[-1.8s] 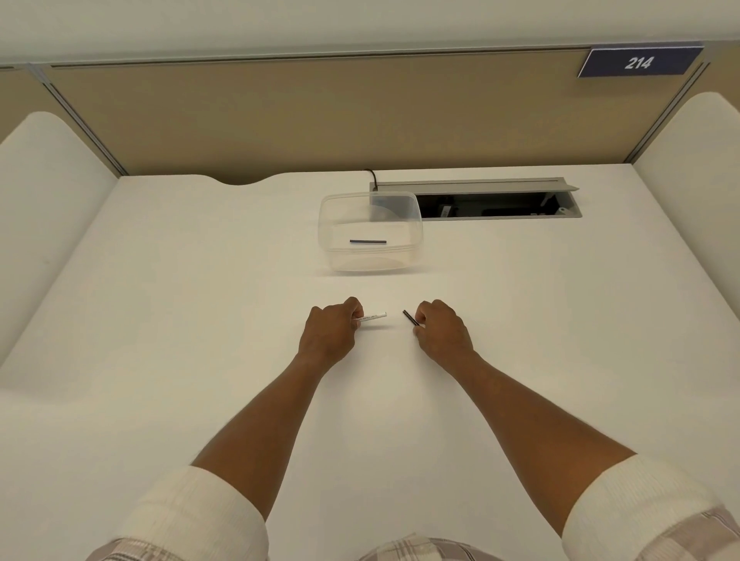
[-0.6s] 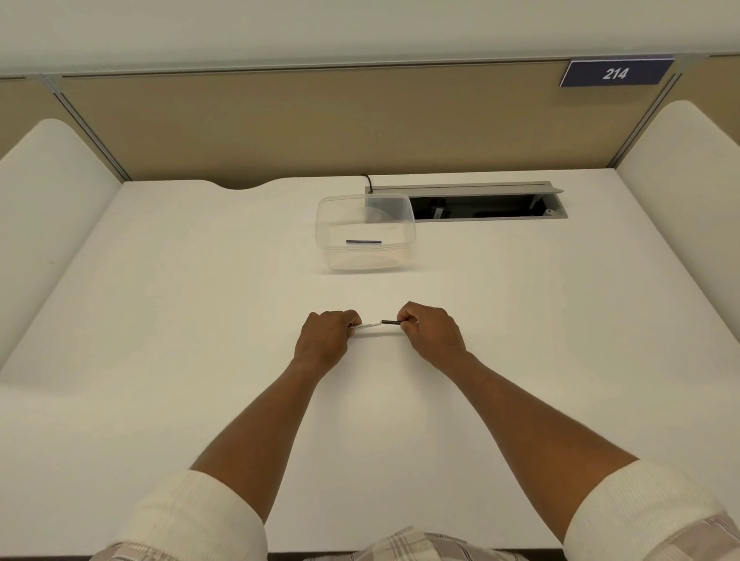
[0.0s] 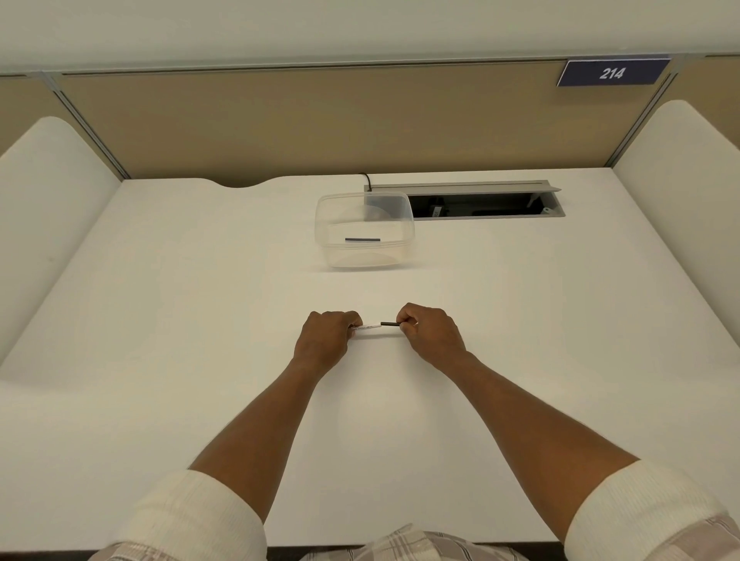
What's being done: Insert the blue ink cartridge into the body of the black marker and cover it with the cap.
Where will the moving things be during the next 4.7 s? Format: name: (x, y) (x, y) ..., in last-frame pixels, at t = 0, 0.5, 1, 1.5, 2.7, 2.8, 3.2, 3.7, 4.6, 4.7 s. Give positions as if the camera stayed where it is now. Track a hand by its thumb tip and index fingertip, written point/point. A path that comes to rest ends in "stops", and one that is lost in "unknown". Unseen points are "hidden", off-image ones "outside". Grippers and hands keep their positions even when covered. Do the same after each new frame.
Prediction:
white marker with black cap: (360, 327) (359, 327) (360, 329) (368, 331) (377, 340) (376, 340) (377, 344) (375, 341) (373, 336) (375, 334)
left hand: (343, 325)/(355, 327) (342, 325)/(355, 326) (346, 326)/(357, 325) (355, 331)/(365, 330) (357, 342)/(367, 342) (357, 341)/(367, 342) (360, 350)/(369, 349) (359, 340)/(368, 342) (362, 333)/(365, 335) (363, 332)/(366, 335)
right hand: (408, 326)/(401, 327) (407, 329)/(401, 328) (407, 327)/(399, 327) (401, 329)/(394, 329) (403, 339)/(397, 339) (403, 341)/(396, 339) (407, 340)/(397, 346) (400, 338)/(403, 343) (397, 334)/(401, 345) (397, 330)/(405, 338)

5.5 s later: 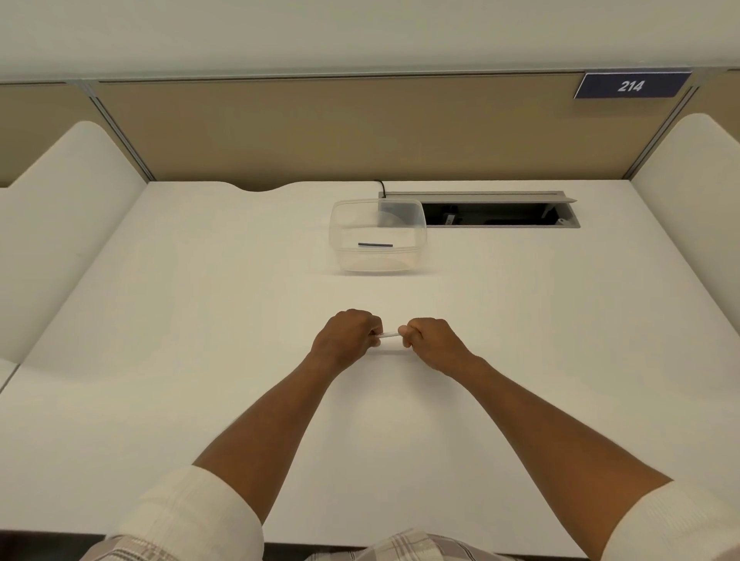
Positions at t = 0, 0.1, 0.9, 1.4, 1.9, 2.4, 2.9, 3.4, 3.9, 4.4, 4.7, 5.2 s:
white marker with black cap: (383, 335) (382, 335) (382, 332) (383, 334) (384, 336) (384, 338) (386, 337) (393, 321) (397, 317) (404, 320) (407, 324) (406, 329)
left hand: (374, 337)/(374, 335) (373, 335)/(374, 335) (372, 335)/(370, 333) (375, 336)/(372, 334) (374, 336)/(372, 334) (374, 336)/(374, 334) (379, 333)/(379, 332) (376, 316)/(364, 296) (386, 311)/(373, 287) (399, 314)/(392, 286) (404, 317)/(401, 288) (402, 320)/(405, 292)
right hand: (403, 329)/(411, 347) (403, 332)/(412, 342) (407, 322)/(406, 340) (412, 331)/(410, 337) (404, 329)/(410, 351) (409, 337)/(413, 357) (408, 340)/(404, 345) (427, 332)/(420, 342) (421, 342)/(423, 347) (421, 351)/(420, 348) (422, 353)/(415, 345) (414, 357)/(412, 346)

